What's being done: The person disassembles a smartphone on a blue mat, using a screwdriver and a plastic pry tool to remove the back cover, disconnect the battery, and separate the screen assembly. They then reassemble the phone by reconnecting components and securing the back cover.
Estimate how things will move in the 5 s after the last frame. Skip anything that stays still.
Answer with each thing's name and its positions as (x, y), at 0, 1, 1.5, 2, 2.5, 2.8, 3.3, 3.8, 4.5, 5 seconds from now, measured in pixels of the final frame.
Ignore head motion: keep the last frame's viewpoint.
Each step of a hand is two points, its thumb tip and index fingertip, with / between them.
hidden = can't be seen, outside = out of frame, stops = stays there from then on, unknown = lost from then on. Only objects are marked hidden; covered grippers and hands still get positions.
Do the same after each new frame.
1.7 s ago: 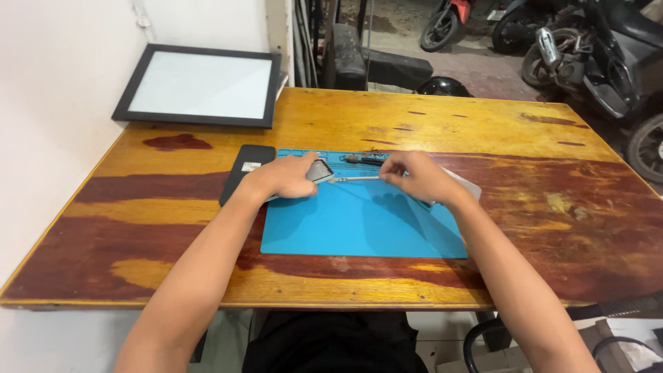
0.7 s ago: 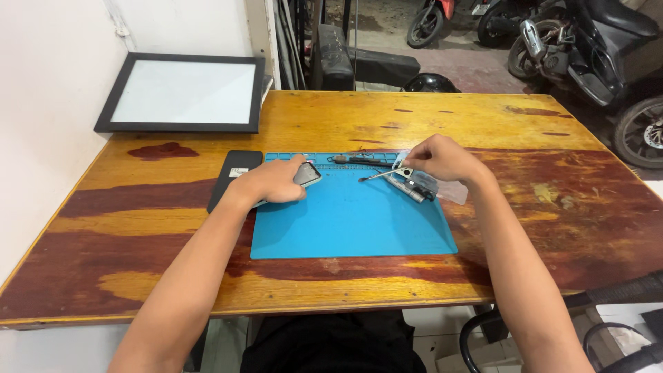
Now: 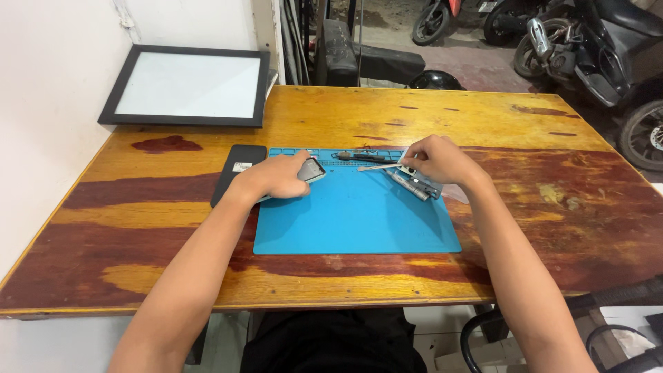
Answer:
opened smartphone body: (306, 173) (306, 173) (306, 173) (306, 173) (306, 173) (306, 173) (295, 167) (351, 209) (329, 216) (329, 216)
metal pry tool: (385, 167) (384, 173) (371, 170) (366, 171) (378, 163) (375, 163) (367, 166) (376, 159) (431, 120) (439, 135)
left hand: (302, 192)/(304, 152) (303, 192)/(304, 153) (303, 192)/(304, 152) (305, 190)/(304, 151) (301, 192)/(304, 153) (300, 191)/(303, 153) (295, 187)/(299, 161) (362, 233)/(350, 189) (343, 180)/(322, 154) (329, 172)/(310, 154)
right hand: (404, 163)/(404, 161) (401, 165)/(407, 171) (381, 165)/(391, 171) (378, 169)/(392, 182) (392, 163)/(398, 164) (388, 167)/(394, 167) (375, 168)/(381, 169) (384, 159)/(392, 162) (431, 126)/(445, 148) (435, 174)/(454, 154)

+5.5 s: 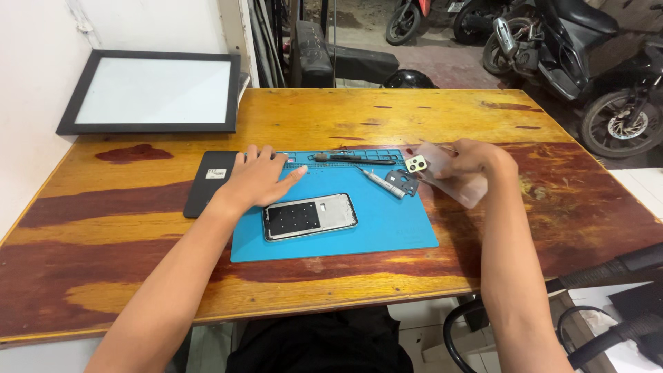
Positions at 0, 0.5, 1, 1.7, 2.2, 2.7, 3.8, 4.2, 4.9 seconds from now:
metal pry tool: (439, 148) (437, 119) (343, 142) (338, 128) (343, 142) (360, 135) (383, 121) stops
black cleaning brush: (353, 160) (353, 160) (350, 161) (356, 161) (354, 159) (364, 154) (384, 145) (383, 145) (378, 146)
small black speaker module: hidden hidden hidden (327, 166) (279, 162) (281, 169) (298, 162) (300, 163) (309, 166)
left hand: (302, 172)/(285, 159) (302, 172)/(285, 159) (301, 173)/(284, 161) (317, 168)/(310, 163) (269, 155)/(265, 154) (274, 167)/(267, 165) (295, 170)/(287, 157) (297, 172)/(290, 160) (303, 172)/(299, 164)
right hand: (440, 177)/(457, 157) (435, 148)/(450, 133) (357, 165)/(369, 156) (339, 160)/(359, 159) (360, 167)/(364, 158) (375, 159)/(379, 152) (402, 143)/(399, 139) (402, 142)/(399, 140) (397, 143)/(394, 140)

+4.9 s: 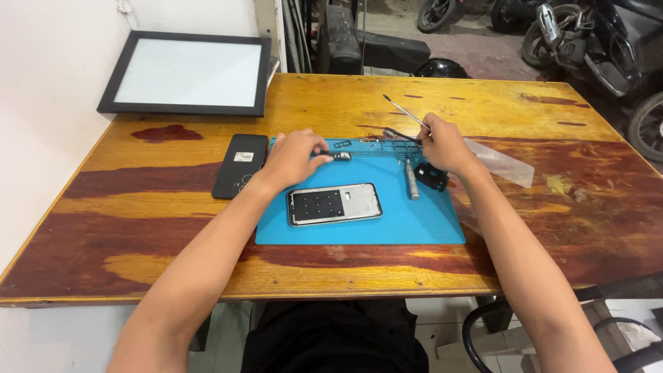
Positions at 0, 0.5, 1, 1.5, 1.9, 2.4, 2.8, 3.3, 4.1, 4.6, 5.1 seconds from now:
metal pry tool: (408, 113) (381, 123) (468, 119) (459, 125) (456, 112) (453, 129) (453, 125) (450, 113) (500, 130) (450, 96) (361, 133)
translucent phone back cover: (500, 165) (500, 165) (484, 164) (479, 181) stops
black cleaning brush: (408, 138) (388, 168) stops
small black speaker module: (336, 155) (319, 146) hidden hidden hidden (319, 145) (312, 147) (323, 132) (340, 126) (342, 124) (384, 122)
left hand: (329, 161)/(325, 153) (311, 147)/(302, 131) (346, 153)/(327, 159) (355, 157)/(335, 165) (346, 154)/(330, 162) (327, 165)/(322, 150) (301, 150)/(294, 133) (309, 136)/(305, 135) (321, 137)/(318, 135) (326, 140)/(326, 139) (361, 154)/(361, 152)
right hand: (427, 136)/(424, 133) (397, 154)/(402, 144) (461, 166)/(482, 145) (453, 167)/(474, 143) (457, 119)/(473, 132) (458, 135)/(470, 143) (461, 128)/(471, 136) (460, 116)/(466, 116) (511, 133)/(514, 136) (441, 109)/(456, 116) (374, 145)/(372, 151)

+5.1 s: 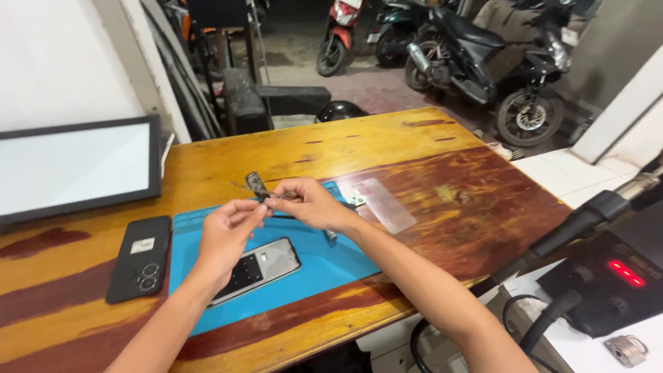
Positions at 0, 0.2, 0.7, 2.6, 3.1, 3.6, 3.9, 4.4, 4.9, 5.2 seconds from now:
opened smartphone body: (255, 270) (255, 270) (255, 270) (255, 270) (255, 270) (255, 270) (246, 272) (247, 243) (258, 217) (259, 205)
metal pry tool: (259, 192) (334, 136) (402, 169) (269, 215) (269, 206) (268, 209) (240, 245) (249, 216) (257, 189) hidden
small black speaker module: (258, 188) (322, 147) (401, 178) (176, 258) stops
white phone battery: hidden hidden hidden hidden hidden hidden hidden (249, 280) (221, 253) (253, 269)
left hand: (262, 212)/(263, 210) (260, 207)/(258, 206) (254, 205)/(252, 206) (232, 366)/(235, 336) unknown
right hand: (274, 200)/(274, 205) (334, 145)/(336, 153) (406, 176)/(414, 177) (270, 220)/(286, 220) (273, 212)/(291, 214) (272, 213)/(293, 216) (262, 289)/(251, 241) (256, 271)/(249, 226) (262, 232)/(262, 219) (272, 205)/(248, 218)

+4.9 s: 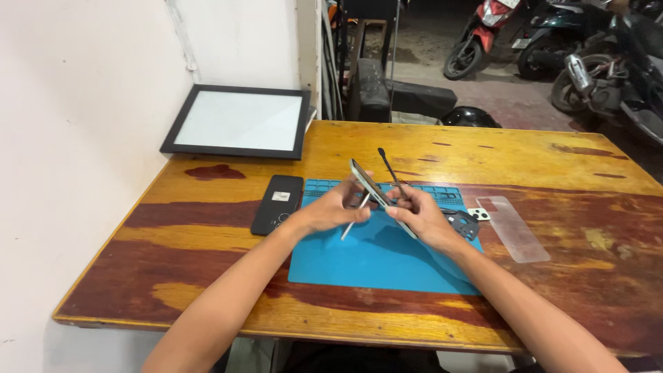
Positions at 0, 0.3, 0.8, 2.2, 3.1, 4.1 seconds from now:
opened smartphone body: (381, 197) (385, 186) (395, 181) (366, 231) (322, 215) (321, 213)
metal pry tool: (391, 170) hidden hidden (383, 178) (351, 202) (346, 207)
white phone battery: (354, 218) (381, 241) (383, 235) (354, 255) stops
left hand: (370, 212)/(370, 175) (395, 216)/(387, 182) (394, 232)/(377, 191) (358, 168)/(366, 186) (314, 140)/(325, 169) (310, 142)/(322, 167)
right hand: (387, 211)/(386, 200) (406, 188)/(375, 194) (416, 182)/(387, 189) (372, 221)/(368, 207) (369, 218)/(364, 226) (364, 221)/(362, 229)

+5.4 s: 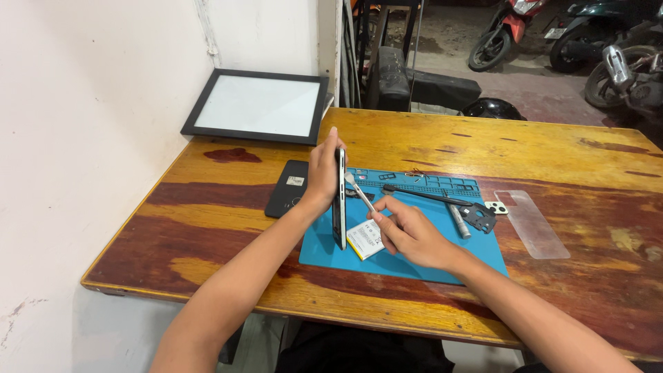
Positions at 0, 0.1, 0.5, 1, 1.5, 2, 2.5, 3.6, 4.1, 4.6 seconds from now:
opened smartphone body: (340, 200) (340, 200) (346, 206) (356, 214) (344, 202) (357, 214) (364, 221) (376, 232) (371, 219) (371, 222)
metal pry tool: (363, 196) (363, 197) (371, 190) (380, 175) (378, 184) (401, 181) (410, 181) (424, 175) (426, 174) (420, 172)
left hand: (332, 131)/(343, 156) (333, 132)/(343, 158) (343, 136)/(347, 164) (361, 145)/(364, 172) (345, 137)/(353, 159) (376, 155)/(370, 172) (389, 168)/(380, 180) (398, 177)/(395, 181) (405, 220)/(400, 165) (405, 218)/(400, 184)
right hand: (375, 216)/(373, 224) (374, 218)/(372, 226) (380, 214)/(373, 220) (393, 194)/(384, 208) (388, 200)/(382, 204) (391, 197)/(386, 200) (397, 196)/(392, 198) (410, 197)/(421, 209) (416, 193)/(420, 199) (413, 192)/(414, 199)

